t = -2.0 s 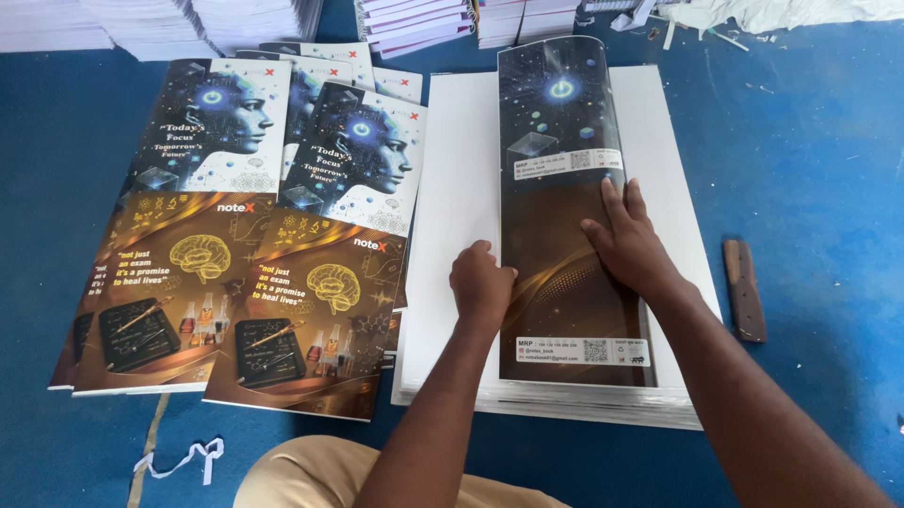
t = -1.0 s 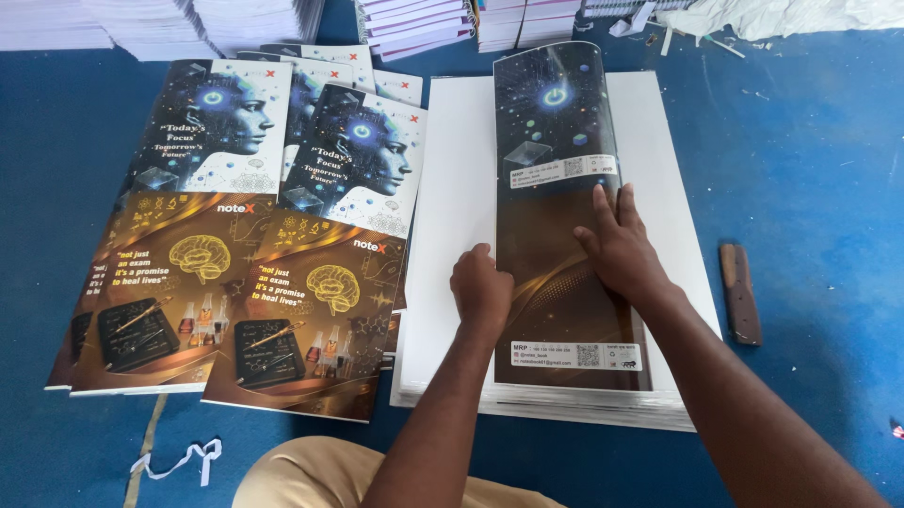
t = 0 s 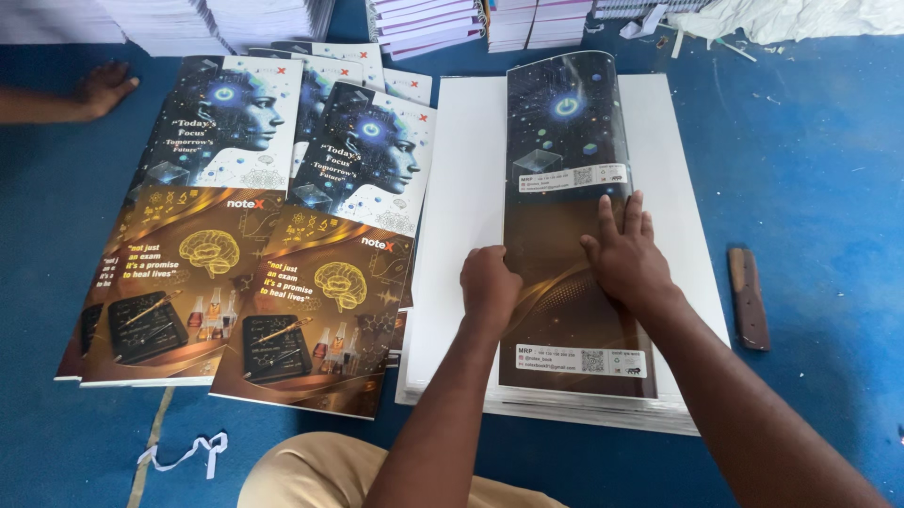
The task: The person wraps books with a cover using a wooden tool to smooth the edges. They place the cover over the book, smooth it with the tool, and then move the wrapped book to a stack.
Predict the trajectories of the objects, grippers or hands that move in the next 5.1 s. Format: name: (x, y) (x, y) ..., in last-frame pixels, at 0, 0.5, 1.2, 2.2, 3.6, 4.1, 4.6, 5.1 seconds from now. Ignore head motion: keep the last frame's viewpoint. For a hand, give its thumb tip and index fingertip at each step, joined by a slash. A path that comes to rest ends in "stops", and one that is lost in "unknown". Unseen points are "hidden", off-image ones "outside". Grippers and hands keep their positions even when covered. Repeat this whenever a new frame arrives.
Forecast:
glossy blue and brown book cover: (572, 229) (572, 225) (570, 221) (573, 209) stops
left hand: (505, 270)/(501, 248) (523, 259)/(514, 241) (549, 303)/(524, 229) (569, 328)/(524, 229) stops
right hand: (584, 237)/(606, 197) (584, 240)/(604, 201) (584, 240)/(602, 202) (569, 247)/(602, 204) (569, 248)/(601, 205) (569, 248)/(599, 207) (570, 247)/(599, 207) (641, 225)/(642, 207)

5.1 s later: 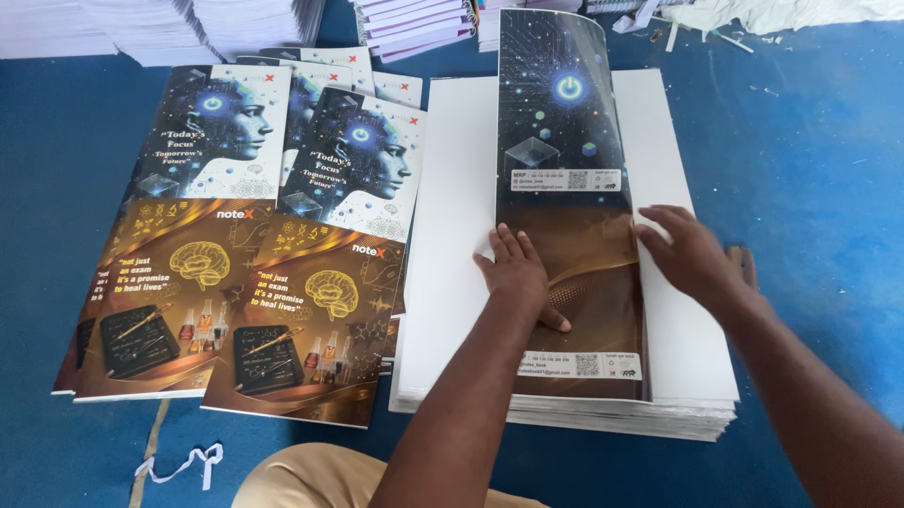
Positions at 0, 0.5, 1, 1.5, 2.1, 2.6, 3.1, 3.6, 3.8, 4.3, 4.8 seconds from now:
flat brown wooden tool: (743, 275) (743, 275) (748, 300) (735, 259) (620, 292) (628, 286) (626, 254) (622, 231) (622, 221) (620, 202) (620, 178)
right hand: (640, 229)/(641, 210) (740, 275)/(768, 259) (744, 292)/(761, 292) (732, 256)/(749, 240) (625, 298)/(610, 275) (635, 288)/(624, 266) (633, 259)/(628, 235) (634, 232)/(625, 209) (633, 227)/(625, 204) (634, 210)/(628, 190) (634, 191)/(631, 170)

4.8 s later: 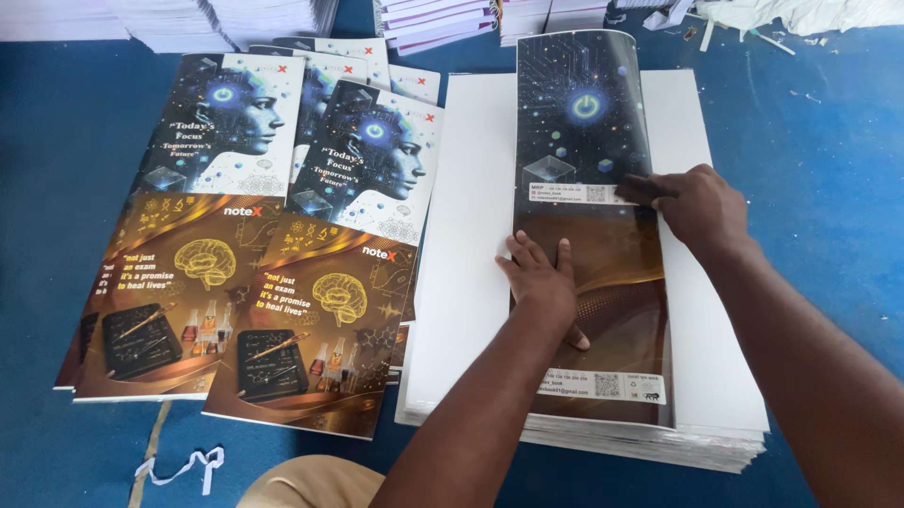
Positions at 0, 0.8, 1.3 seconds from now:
flat brown wooden tool: (658, 195) (659, 168) (659, 151)
right hand: (658, 200)/(656, 178) (658, 173)/(657, 149) (656, 157)/(660, 134)

